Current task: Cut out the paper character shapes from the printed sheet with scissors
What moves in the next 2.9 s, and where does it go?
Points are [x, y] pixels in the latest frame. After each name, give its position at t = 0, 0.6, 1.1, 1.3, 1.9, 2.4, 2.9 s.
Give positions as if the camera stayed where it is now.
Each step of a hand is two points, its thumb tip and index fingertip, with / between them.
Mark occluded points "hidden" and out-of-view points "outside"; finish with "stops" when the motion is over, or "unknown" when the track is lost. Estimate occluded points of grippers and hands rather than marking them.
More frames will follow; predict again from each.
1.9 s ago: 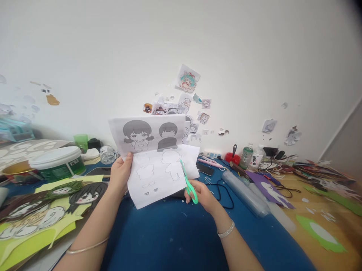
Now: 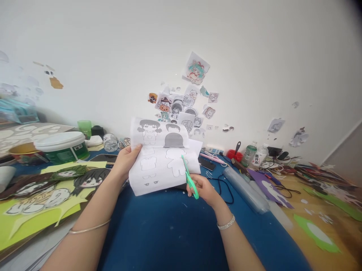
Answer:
white sheet printed with characters: [161, 154] [161, 156] [162, 156] [162, 156] [171, 164] [184, 165] [190, 166]
green scissors: [189, 180] [189, 181] [189, 181] [190, 180] [200, 175] [196, 181] [199, 181]
left hand: [143, 146]/[145, 147] [146, 148]/[147, 149] [147, 149]/[147, 150] [147, 149]/[148, 150] [157, 155]/[155, 154] [173, 162]/[178, 148] [189, 152]/[186, 150]
right hand: [188, 188]/[182, 181] [187, 189]/[182, 182] [187, 189]/[182, 182] [187, 188]/[182, 180] [196, 180]/[189, 171] [193, 187]/[183, 175] [199, 189]/[185, 178]

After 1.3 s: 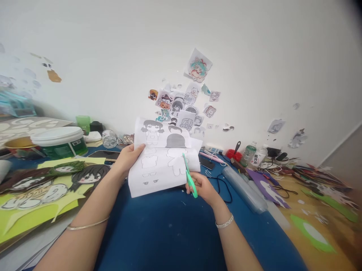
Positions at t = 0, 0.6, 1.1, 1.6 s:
white sheet printed with characters: [162, 154] [171, 162] [184, 164] [191, 164]
green scissors: [189, 178] [199, 174] [195, 180] [198, 180]
left hand: [147, 146]/[147, 147] [156, 153]/[155, 152] [173, 161]/[178, 146] [190, 151]/[187, 149]
right hand: [187, 187]/[182, 179] [196, 179]/[189, 169] [193, 186]/[183, 174] [199, 188]/[185, 176]

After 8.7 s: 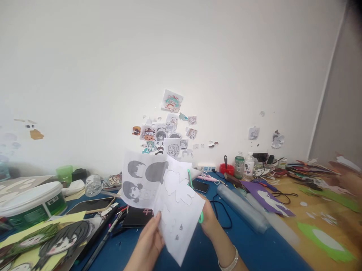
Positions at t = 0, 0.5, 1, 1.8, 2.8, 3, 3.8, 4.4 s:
white sheet printed with characters: [167, 195] [152, 189] [154, 193] [154, 196] [146, 185] [148, 187] stops
green scissors: [195, 193] [192, 202] [194, 200] [192, 193] [189, 201] stops
left hand: [164, 213]/[167, 208] [141, 201]/[134, 194] [147, 203]/[141, 199] [148, 205]/[140, 199] [139, 197]/[131, 191] stops
right hand: [187, 201]/[182, 194] [185, 205]/[178, 199] [190, 203]/[180, 190] [188, 201]/[182, 186] [187, 205]/[179, 196] [188, 206]/[179, 197] [190, 209]/[184, 206] [188, 207]/[181, 202]

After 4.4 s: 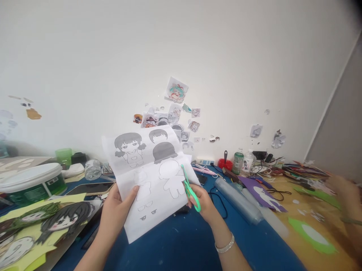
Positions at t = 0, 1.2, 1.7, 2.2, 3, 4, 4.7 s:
white sheet printed with characters: [149, 175] [148, 182] [148, 184] [148, 185] [148, 189] stops
green scissors: [191, 191] [190, 196] [188, 200] [187, 205] [187, 207] stops
right hand: [189, 196]/[180, 191] [188, 202]/[182, 202] [187, 206]/[181, 206] [187, 213]/[183, 213] [188, 216]/[183, 216] [185, 216]/[179, 216] [184, 215]/[178, 215]

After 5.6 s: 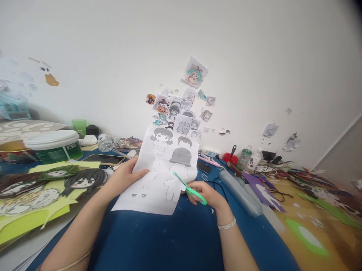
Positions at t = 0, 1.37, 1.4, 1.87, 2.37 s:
white sheet printed with characters: [161, 169] [158, 164] [158, 164] [159, 157] [162, 159]
green scissors: [191, 190] [188, 188] [188, 188] [190, 183] [196, 178]
left hand: [150, 168]/[148, 160] [146, 165]/[144, 160] [146, 165]/[144, 160] [146, 161]/[143, 154] [156, 166]/[153, 159]
right hand: [189, 196]/[184, 196] [185, 194]/[179, 192] [185, 193]/[180, 192] [188, 186]/[182, 188] [199, 180]/[190, 187]

